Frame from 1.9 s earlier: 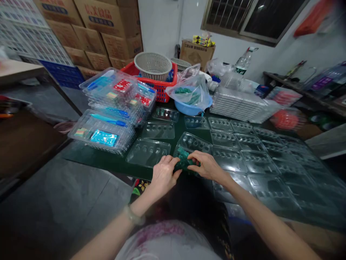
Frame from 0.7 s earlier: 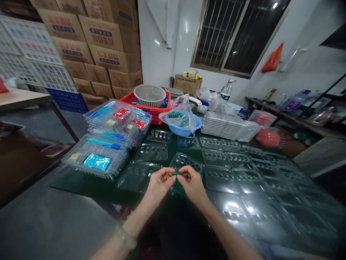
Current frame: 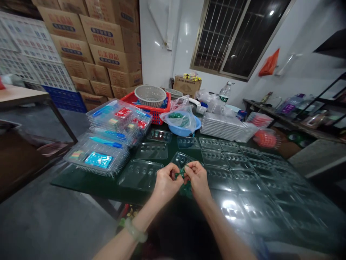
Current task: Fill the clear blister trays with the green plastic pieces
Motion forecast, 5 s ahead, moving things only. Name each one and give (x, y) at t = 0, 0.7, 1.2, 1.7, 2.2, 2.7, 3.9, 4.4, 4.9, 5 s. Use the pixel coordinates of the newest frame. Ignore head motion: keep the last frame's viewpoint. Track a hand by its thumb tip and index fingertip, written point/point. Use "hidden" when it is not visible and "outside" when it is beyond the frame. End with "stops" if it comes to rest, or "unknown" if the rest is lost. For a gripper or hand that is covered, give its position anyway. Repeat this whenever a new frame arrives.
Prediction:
green plastic piece: (182, 172) (193, 166) (175, 173) (167, 177) (161, 175) (155, 176) (162, 135) hidden hidden hidden
green plastic piece: hidden hidden hidden hidden hidden hidden hidden (180, 173) (174, 167) (173, 168)
left hand: (179, 177)/(179, 177) (176, 172)/(180, 169) (175, 174)/(173, 176) (167, 175)/(166, 178) (156, 173)/(156, 176) (153, 169)/(152, 171) (142, 177)/(141, 175) (170, 183)/(172, 180) (172, 167)/(176, 166) (170, 167)/(173, 165)
right hand: (186, 167)/(188, 168) (195, 166)/(196, 166) (181, 174)/(179, 171) (171, 177)/(171, 177) (164, 179)/(167, 181) (156, 180)/(155, 179) (163, 135)/(163, 131) (181, 177)/(179, 173) (178, 172)/(174, 165) (177, 171)/(173, 164)

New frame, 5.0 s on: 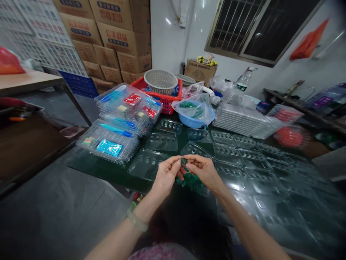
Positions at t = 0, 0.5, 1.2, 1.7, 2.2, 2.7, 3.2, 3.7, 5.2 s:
green plastic piece: (184, 162) (170, 145) (173, 125) hidden hidden hidden hidden hidden hidden
green plastic piece: hidden hidden hidden hidden (195, 174) (194, 168) (188, 169) (186, 170) (189, 177)
left hand: (181, 161)/(184, 158) (161, 153)/(165, 153) (152, 162)/(154, 160) (161, 170)/(161, 164) (180, 180)/(181, 174) (194, 169)/(193, 168) (189, 173)/(189, 167) (184, 175)/(188, 167) (184, 178)/(191, 175)
right hand: (188, 165)/(184, 158) (172, 145)/(172, 141) (172, 124)/(174, 125) (192, 140)/(189, 141) (197, 177)/(193, 172) (198, 168)/(196, 165) (188, 172)/(186, 167) (187, 173)/(181, 169) (193, 180)/(192, 183)

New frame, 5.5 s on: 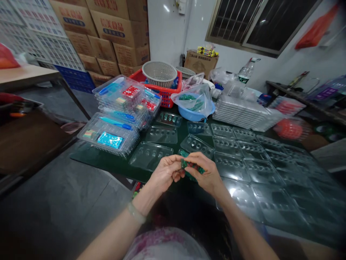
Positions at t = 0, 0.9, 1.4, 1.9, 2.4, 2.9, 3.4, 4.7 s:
green plastic piece: (184, 164) (167, 114) (168, 116) (170, 117) (173, 115) hidden hidden hidden
left hand: (186, 164)/(187, 163) (159, 151)/(162, 155) (157, 156)/(159, 163) (161, 158)/(164, 165) (170, 120)/(172, 121) (174, 119)/(178, 118) (175, 119)/(179, 119) (184, 128)/(186, 127)
right hand: (189, 168)/(185, 162) (177, 118)/(177, 118) (178, 119)/(178, 119) (178, 119)/(177, 118) (179, 120)/(176, 120) (177, 121)/(177, 122) (178, 120)/(178, 122) (213, 139)/(210, 136)

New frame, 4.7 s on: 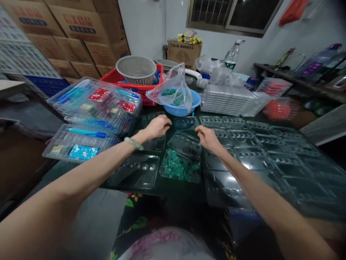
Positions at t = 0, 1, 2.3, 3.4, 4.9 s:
green plastic piece: hidden (194, 167) (193, 159) (225, 152) (152, 169)
green plastic piece: hidden hidden (190, 160) (128, 156) hidden
green plastic piece: hidden hidden (190, 160) (128, 156) hidden
left hand: (168, 128)/(170, 126) (188, 166)/(193, 161) (191, 156)/(195, 159) (134, 154)/(136, 150) (148, 162)/(150, 172)
right hand: (200, 134)/(196, 132) (200, 172)/(201, 173) (198, 156)/(199, 159) (227, 150)/(234, 157) (155, 171)/(151, 168)

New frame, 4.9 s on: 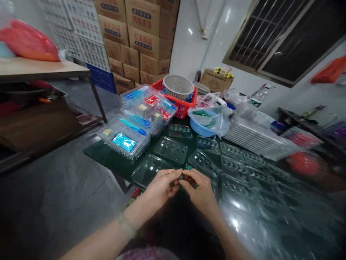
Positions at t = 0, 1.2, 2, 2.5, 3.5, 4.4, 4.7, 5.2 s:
green plastic piece: (181, 177) (160, 137) (149, 159) (153, 166) (162, 144) stops
green plastic piece: hidden hidden hidden (143, 177) (140, 168) (158, 176) (163, 177) (166, 178)
green plastic piece: hidden hidden hidden (143, 177) (136, 169) (156, 177) (162, 177) (163, 178)
left hand: (181, 170)/(179, 179) (143, 173)/(146, 175) (143, 159)/(147, 161) (152, 163)/(151, 170) (144, 170)/(145, 164) (154, 171)/(156, 174) (161, 176)/(162, 172) (165, 176)/(161, 175)
right hand: (183, 180)/(180, 176) (160, 135)/(162, 138) (150, 159)/(153, 156) (155, 170)/(153, 163) (162, 143)/(165, 143) (164, 177)/(162, 174) (167, 179)/(164, 175) (169, 179)/(172, 180)

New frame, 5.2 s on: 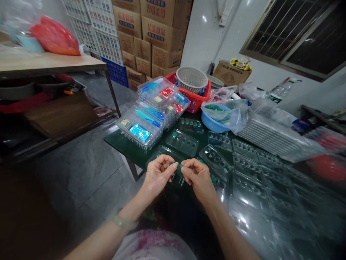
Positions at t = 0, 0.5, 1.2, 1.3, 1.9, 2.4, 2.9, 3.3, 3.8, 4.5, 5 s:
green plastic piece: (180, 167) (197, 174) (179, 170) (179, 170) (180, 136) stops
green plastic piece: (177, 167) (158, 157) (168, 178) (168, 177) (158, 166) (157, 165) (163, 163) (180, 165) (183, 170) (184, 174) (185, 170)
left hand: (179, 165)/(175, 164) (159, 154)/(160, 152) (179, 167)/(174, 175) (178, 165)/(174, 173) (163, 158)/(166, 157) (161, 158)/(164, 157) (156, 148)/(169, 149) (177, 167)/(178, 160) (182, 171)/(183, 171) (183, 180)/(187, 177) (184, 166)/(185, 166)
right hand: (184, 168)/(185, 169) (205, 174)/(207, 180) (187, 172)/(186, 165) (184, 173)/(181, 166) (181, 135)/(181, 134) (177, 136)/(179, 137) (170, 165)/(165, 158) (183, 166)/(179, 163) (183, 175)/(177, 172) (188, 176)/(190, 184) (189, 178)/(188, 168)

